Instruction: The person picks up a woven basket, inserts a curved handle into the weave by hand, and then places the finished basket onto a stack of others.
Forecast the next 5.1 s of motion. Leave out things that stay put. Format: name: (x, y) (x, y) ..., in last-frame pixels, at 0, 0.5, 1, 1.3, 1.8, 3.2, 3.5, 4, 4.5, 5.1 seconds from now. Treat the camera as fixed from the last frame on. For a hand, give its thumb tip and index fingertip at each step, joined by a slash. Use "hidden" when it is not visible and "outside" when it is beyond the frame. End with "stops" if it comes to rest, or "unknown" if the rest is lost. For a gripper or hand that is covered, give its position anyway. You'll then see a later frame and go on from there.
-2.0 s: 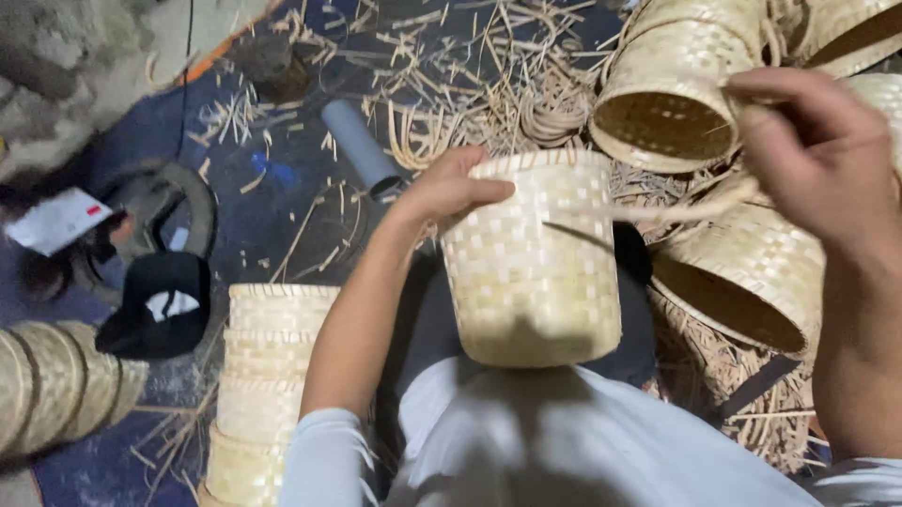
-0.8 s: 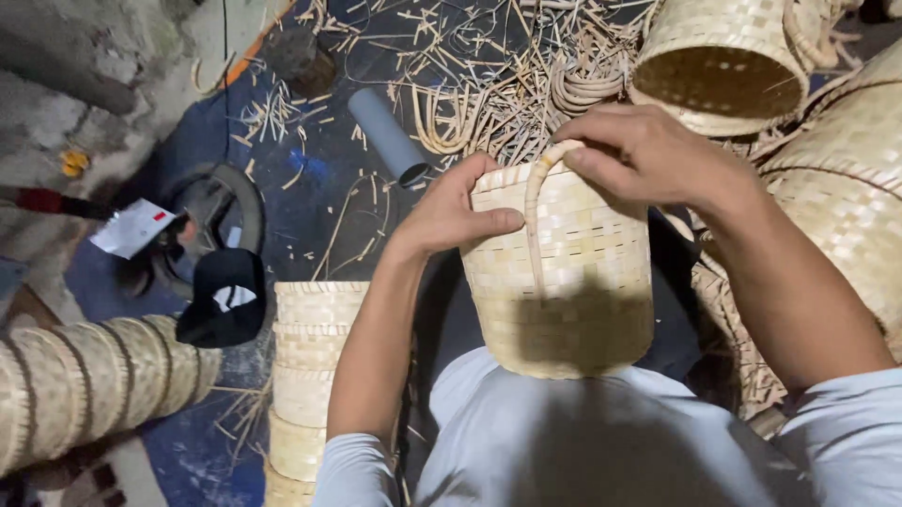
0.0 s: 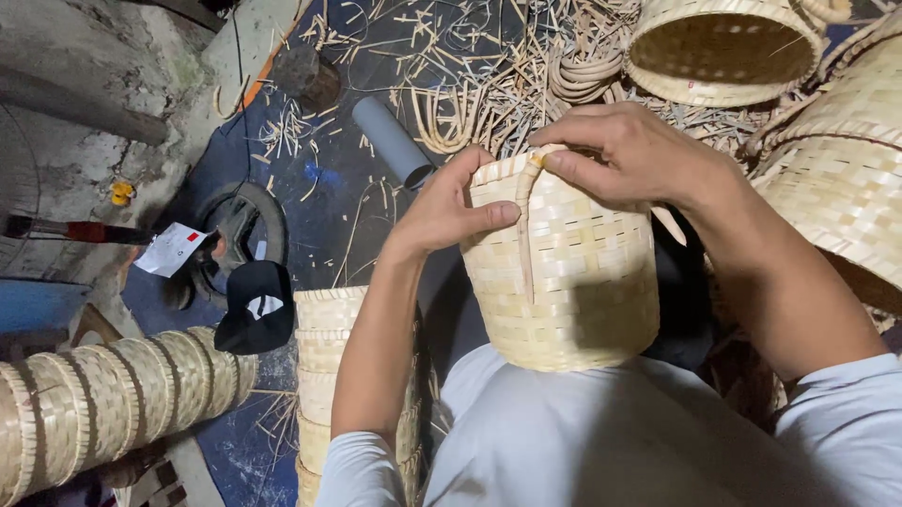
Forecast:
curved rattan handle: (534, 163) (538, 155) (537, 139) (527, 109) (527, 128) (532, 149) (536, 167) stops
left hand: (519, 214)/(497, 183) (524, 220)/(503, 165) (529, 230)/(497, 161) (526, 204)/(500, 169) (527, 210)/(498, 177) (495, 171)/(498, 148) (503, 179)/(511, 156) (491, 166)/(503, 164) stops
right hand: (552, 163)/(538, 145) (556, 153)/(541, 142) (551, 141)/(540, 124) (540, 109)/(541, 89) (545, 131)/(537, 110) (593, 216)/(556, 119) (579, 266)/(561, 133) (574, 260)/(553, 139) (581, 260)/(554, 142) (571, 263)/(555, 141)

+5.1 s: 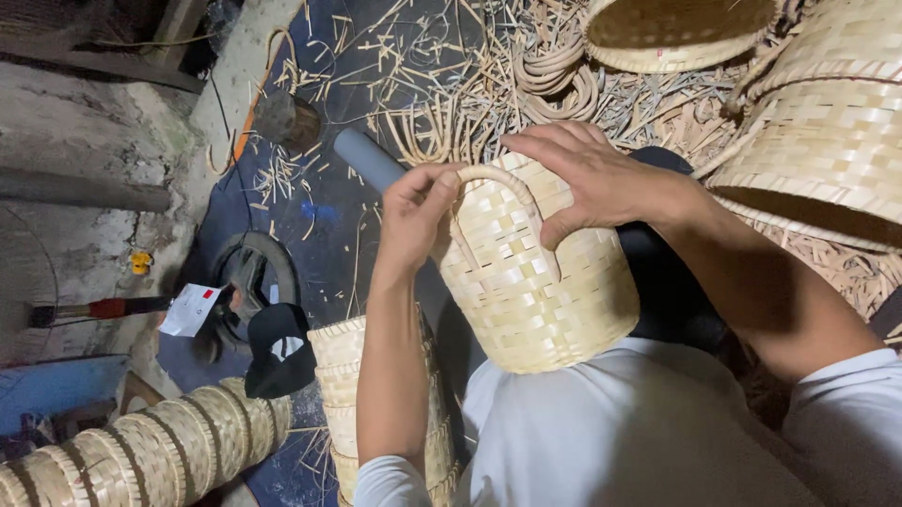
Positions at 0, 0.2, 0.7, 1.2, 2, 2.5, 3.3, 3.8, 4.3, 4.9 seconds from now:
curved rattan handle: (490, 172) (491, 171) (491, 167) (483, 165) (470, 189) (476, 183) (475, 194) (479, 230) (488, 242) (472, 170)
left hand: (454, 176)/(462, 170) (453, 175)/(463, 171) (448, 175)/(459, 174) (437, 166)/(454, 193) (435, 193)/(478, 177) (446, 177)/(487, 168) (440, 190)/(465, 178) (449, 179)/(450, 198) (446, 180)/(454, 189) (424, 175)/(454, 170)
right hand: (550, 256)/(511, 141) (550, 254)/(510, 140) (554, 236)/(503, 147) (501, 181)/(499, 158) (491, 201)/(480, 171) (496, 208)/(502, 178) (503, 199)/(535, 188) (462, 209)/(479, 195) (467, 224)/(483, 210) (482, 189)/(516, 165)

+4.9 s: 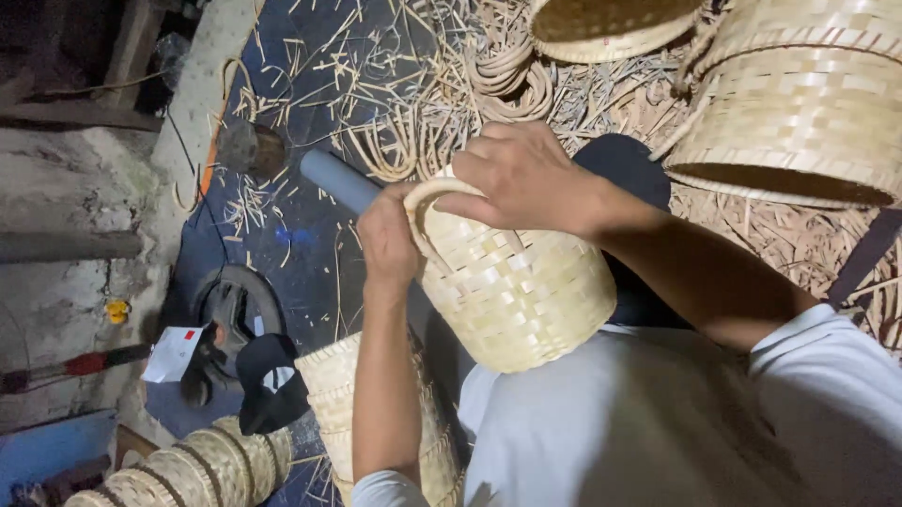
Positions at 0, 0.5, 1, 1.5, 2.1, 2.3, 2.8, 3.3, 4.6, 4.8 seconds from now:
woven bamboo basket: (513, 261) (504, 266) (473, 247) (528, 236) (504, 246) (503, 230) (515, 210) (524, 204) (509, 256) (508, 252)
curved rattan handle: (434, 189) (438, 232) (392, 214) (443, 280) (427, 300) (422, 277) (417, 233) (419, 214) (446, 292) (446, 292)
left hand: (388, 199)/(418, 191) (408, 228)/(419, 223) (347, 230)/(369, 242) (421, 278)/(452, 260) (374, 270)/(424, 242) (366, 241)/(416, 214) (382, 212)/(413, 193) (441, 247)/(421, 230) (446, 305)/(435, 310) (446, 304)/(436, 313)
right hand: (445, 206)/(475, 180) (453, 244)/(484, 229) (513, 186)/(514, 159) (579, 173)/(555, 129) (546, 201)/(515, 165) (544, 170)/(516, 142) (550, 116)/(530, 108) (590, 125)/(571, 107) (561, 208)/(525, 184) (562, 207)/(525, 183)

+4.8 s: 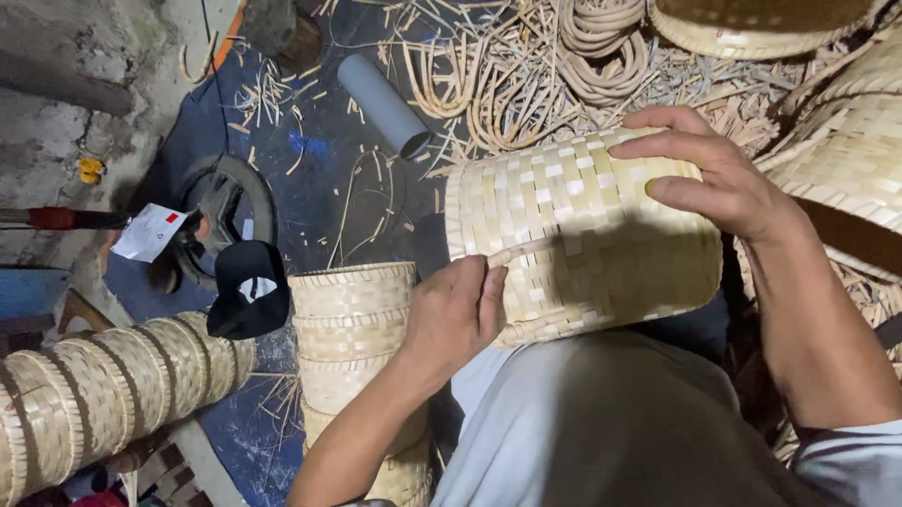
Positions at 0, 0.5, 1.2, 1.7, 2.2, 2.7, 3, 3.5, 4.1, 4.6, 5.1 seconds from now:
woven bamboo basket: (582, 232) (584, 241) (577, 212) (578, 228) (584, 201) (602, 150) (614, 135) (548, 263) (519, 232) (538, 193) (577, 183)
curved rattan handle: (499, 258) (498, 246) (471, 225) (507, 136) (465, 145) (498, 139) (507, 126) (504, 170) (470, 161) (449, 178) (466, 180)
left hand: (499, 271)/(484, 278) (482, 260)/(478, 256) (491, 256)/(461, 220) (482, 161)/(480, 117) (519, 135)/(526, 97) (542, 131)/(547, 99) (548, 134)/(556, 104) (496, 181)/(499, 162) (424, 182)/(439, 154) (423, 213)/(420, 184) (462, 220)/(451, 183)
right hand: (660, 199)/(620, 160) (652, 183)/(618, 148) (661, 142)/(631, 117) (561, 191)/(552, 119) (494, 180)/(479, 140) (507, 157)/(506, 127) (513, 147)/(518, 126) (515, 175)/(507, 166) (597, 178)/(585, 159) (651, 150)/(629, 137) (696, 86)/(661, 94)

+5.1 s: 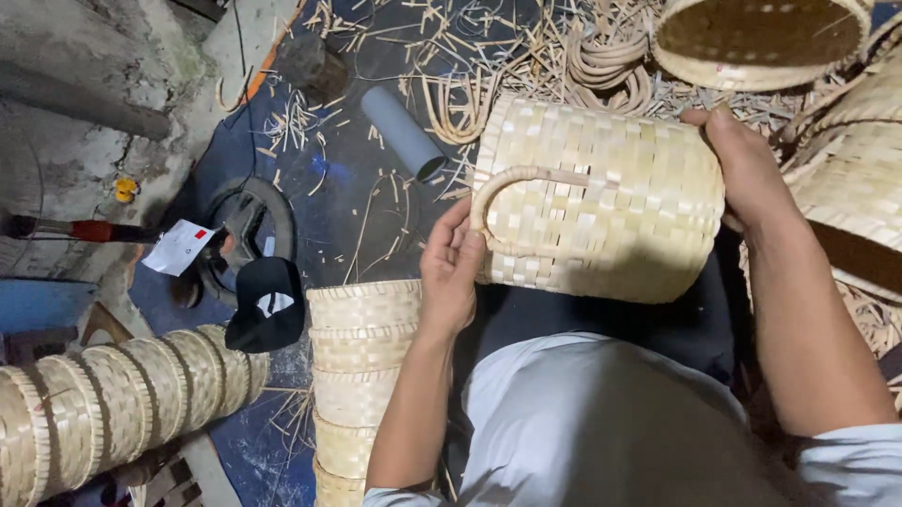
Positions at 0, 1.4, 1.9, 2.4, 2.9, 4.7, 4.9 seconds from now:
woven bamboo basket: (598, 200) (610, 210) (628, 238) (600, 299) (620, 265) hidden (687, 29)
curved rattan handle: (488, 194) (519, 203) (573, 74) (501, 159) (543, 226) hidden hidden
left hand: (483, 233)/(473, 197) (528, 261)/(506, 217) (639, 393)/(663, 342) (493, 260)/(447, 194) (534, 268)/(534, 242) (466, 300)/(446, 287) (417, 321)/(388, 306)
right hand: (717, 109)/(681, 117) (715, 134)/(697, 124) (740, 243)/(739, 188) (732, 276)/(736, 209) (735, 265)/(744, 199) unknown

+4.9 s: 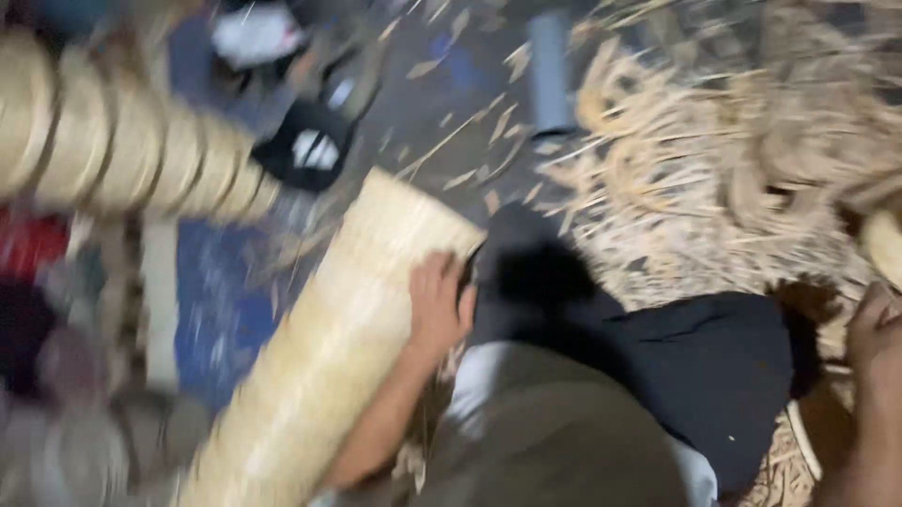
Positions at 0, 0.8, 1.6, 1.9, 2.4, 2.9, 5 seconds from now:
woven bamboo basket: (416, 228) (428, 215) (448, 209) (456, 193) (470, 160) (460, 148) (604, 232)
curved rattan handle: hidden hidden (684, 179) (684, 179) (684, 179) (664, 149) hidden
left hand: (471, 291)/(457, 261) (440, 259)/(400, 212) (447, 256)/(406, 223) (448, 255)/(407, 221) (487, 181)/(464, 170) (468, 190)/(451, 179) (487, 173)/(514, 174)
right hand: (868, 296)/(882, 304) (461, 230)/(465, 225) (461, 213)/(473, 210) (465, 184)/(477, 173) (544, 147)/(547, 140) (658, 149)/(647, 119) unknown

